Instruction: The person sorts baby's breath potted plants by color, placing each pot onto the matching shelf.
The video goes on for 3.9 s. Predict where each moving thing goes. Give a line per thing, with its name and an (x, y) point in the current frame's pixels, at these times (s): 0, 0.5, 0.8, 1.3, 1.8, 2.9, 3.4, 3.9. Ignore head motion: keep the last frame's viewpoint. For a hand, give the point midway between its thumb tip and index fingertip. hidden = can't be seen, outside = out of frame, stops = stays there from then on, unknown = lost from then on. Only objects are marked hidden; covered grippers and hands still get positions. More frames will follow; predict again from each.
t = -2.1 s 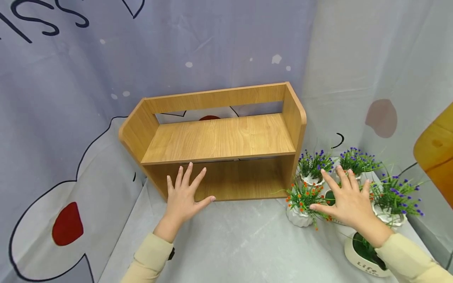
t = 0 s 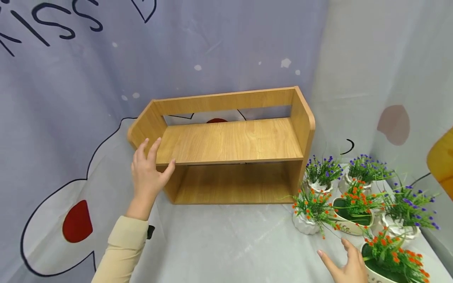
left hand: (166, 150) (151, 141) (144, 136) (140, 134) (136, 135) stops
right hand: (329, 243) (324, 241) (322, 235) (314, 225) (306, 218) stops

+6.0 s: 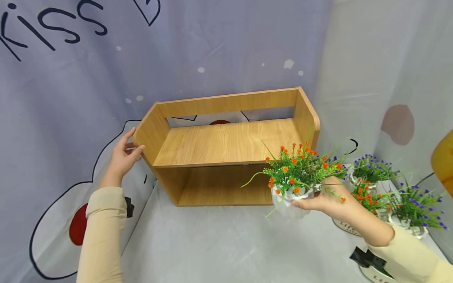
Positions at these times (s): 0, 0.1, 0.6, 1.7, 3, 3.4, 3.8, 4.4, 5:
white ribbed pot with orange flowers: (293, 186) (291, 180) (265, 157) (239, 136) (233, 134) (222, 134) (212, 134) (199, 130) (190, 129)
right hand: (291, 185) (288, 180) (263, 154) (233, 135) (239, 140) (228, 141) (217, 141) (205, 137) (196, 136)

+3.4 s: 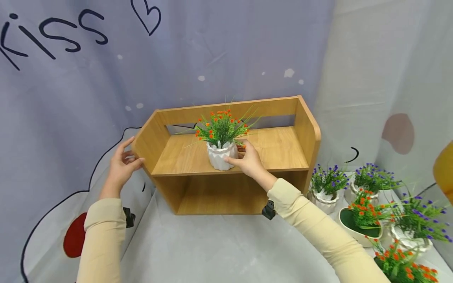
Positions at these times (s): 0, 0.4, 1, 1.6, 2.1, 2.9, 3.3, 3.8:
white ribbed pot with orange flowers: (222, 142) (211, 142) (198, 138) (189, 137) stops
right hand: (228, 149) (217, 148) (204, 145) (196, 143) (191, 143) (200, 146) (206, 152) (218, 170)

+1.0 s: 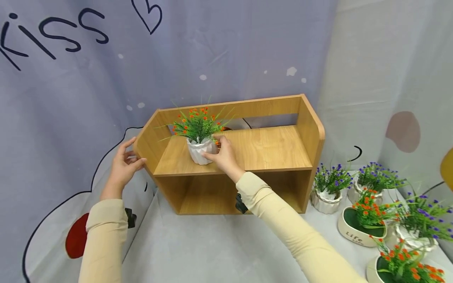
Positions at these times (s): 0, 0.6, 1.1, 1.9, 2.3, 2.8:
white ribbed pot with orange flowers: (200, 138) (191, 137) stops
right hand: (206, 144) (198, 143) (193, 143) (202, 146) (208, 152) (221, 170)

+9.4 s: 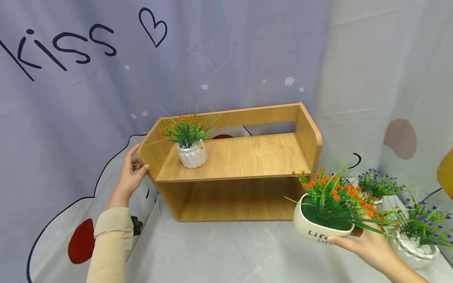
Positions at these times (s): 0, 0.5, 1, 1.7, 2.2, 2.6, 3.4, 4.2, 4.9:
oval 'Life' pot with orange flowers: (326, 212) (301, 191) (281, 171) (263, 153) (254, 148) (250, 145) (240, 141) (232, 140) (231, 141)
right hand: (328, 222) (303, 200) (282, 179) (265, 158) (259, 154) (253, 150) (245, 144) (237, 144) (235, 145)

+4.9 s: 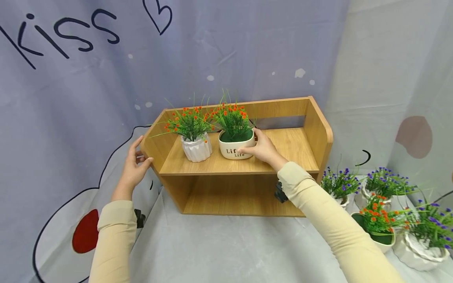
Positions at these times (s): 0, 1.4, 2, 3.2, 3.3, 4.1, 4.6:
right hand: (241, 140) (257, 148) (274, 165) (332, 217) (335, 219) (363, 233) (376, 237)

